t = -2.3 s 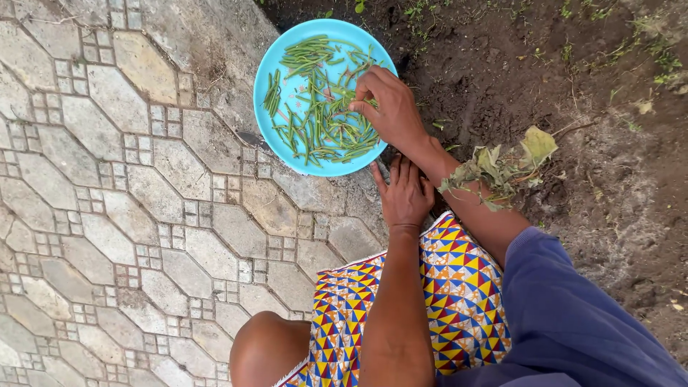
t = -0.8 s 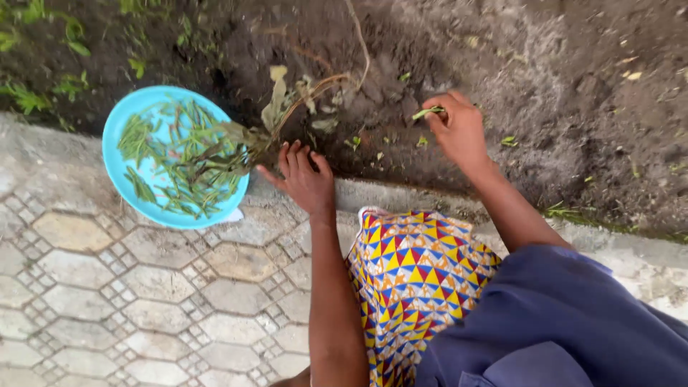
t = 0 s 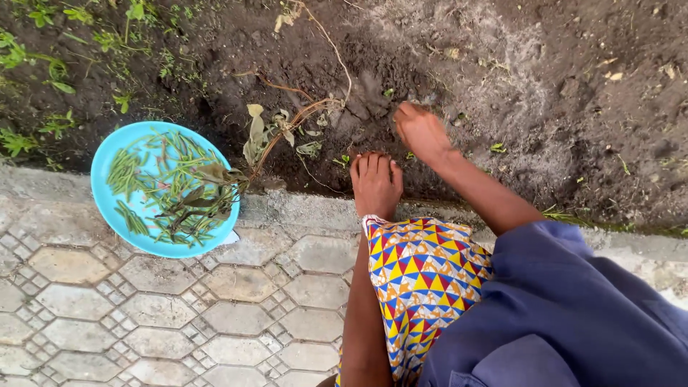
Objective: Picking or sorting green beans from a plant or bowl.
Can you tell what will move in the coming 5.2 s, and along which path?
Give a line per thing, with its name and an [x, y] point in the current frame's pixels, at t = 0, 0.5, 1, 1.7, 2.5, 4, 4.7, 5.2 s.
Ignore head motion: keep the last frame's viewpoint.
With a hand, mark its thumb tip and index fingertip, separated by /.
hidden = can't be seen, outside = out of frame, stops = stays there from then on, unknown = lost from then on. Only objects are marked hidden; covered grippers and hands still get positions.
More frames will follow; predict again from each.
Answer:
green stem cutting: hidden hidden hidden hidden hidden hidden [116, 183] [128, 161]
left hand: [393, 163]/[387, 159] [392, 163]/[386, 160] [393, 163]/[387, 160] [393, 164]/[387, 162] [247, 166]/[236, 166] [266, 156]/[252, 151] [267, 153]/[253, 148] [260, 153]/[253, 150]
right hand: [400, 123]/[403, 122] [400, 129]/[396, 122] [398, 128]/[402, 126] [401, 130]/[400, 128] [247, 185]/[251, 177] [142, 169]/[133, 174] [129, 184]/[116, 181] [137, 164]/[138, 171]

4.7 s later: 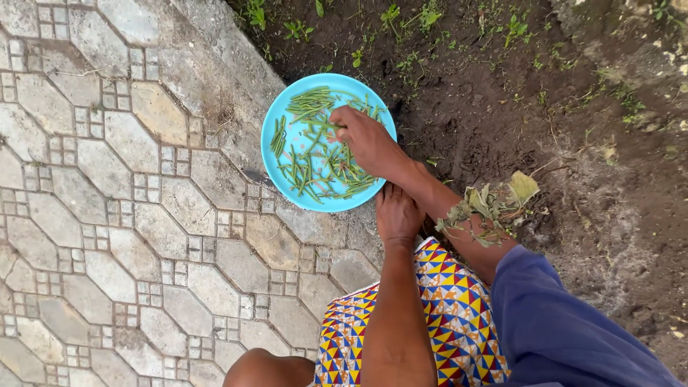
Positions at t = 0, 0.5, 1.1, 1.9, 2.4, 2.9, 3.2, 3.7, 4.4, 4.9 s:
green stem cutting: [332, 127] [362, 125] [374, 143] [358, 131] [347, 124] [346, 133] [341, 140] [352, 129] [365, 129] [375, 129]
right hand: [340, 136]/[334, 125] [366, 134]/[359, 137] [370, 134]/[363, 142] [325, 147]/[313, 141] [342, 130]/[338, 122] [347, 137]/[344, 138] [345, 140]/[340, 138] [349, 135]/[341, 123] [350, 144]/[338, 135] [372, 143]/[364, 127]

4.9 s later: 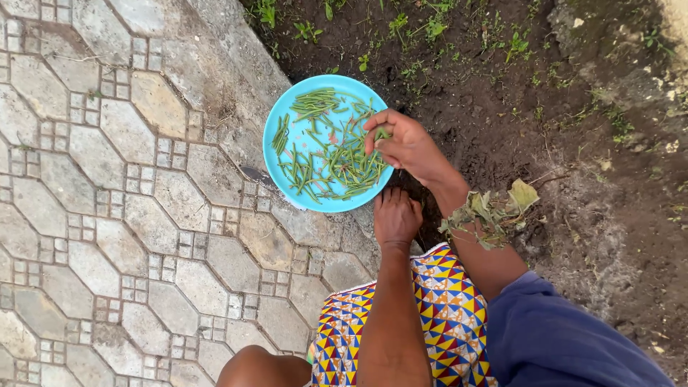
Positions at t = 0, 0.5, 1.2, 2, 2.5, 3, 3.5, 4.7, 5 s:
green stem cutting: [380, 134] [415, 148] [455, 154] [469, 150] [443, 153] [433, 150] [430, 148] [503, 276] [504, 271]
left hand: [412, 200]/[405, 199] [412, 205]/[407, 207] [411, 206]/[405, 207] [409, 206]/[402, 206] [410, 205]/[404, 206] [410, 202]/[404, 202] [407, 201]/[401, 185] [412, 195]/[406, 191] [423, 209]/[426, 208]
right hand: [377, 147]/[369, 131] [424, 129]/[418, 129] [442, 147]/[451, 147] [454, 143]/[461, 145] [442, 156]/[445, 150] [431, 152]/[435, 149] [428, 153]/[431, 150] [498, 268]/[501, 265] [502, 271]/[501, 264]

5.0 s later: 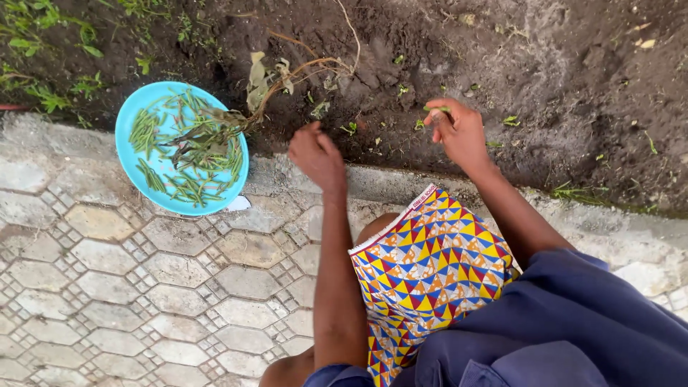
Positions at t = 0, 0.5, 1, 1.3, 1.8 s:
green stem cutting: [437, 110] [412, 39] [378, 3] [378, 8] hidden
left hand: [319, 133]/[322, 129] [393, 133]/[376, 105] [395, 129]/[374, 101] [395, 128]/[372, 102] [391, 129]/[370, 106]
right hand: [434, 113]/[430, 106] [414, 42]/[412, 35] [385, 3]/outside [379, 10]/[381, 7] [395, 59]/[403, 50]

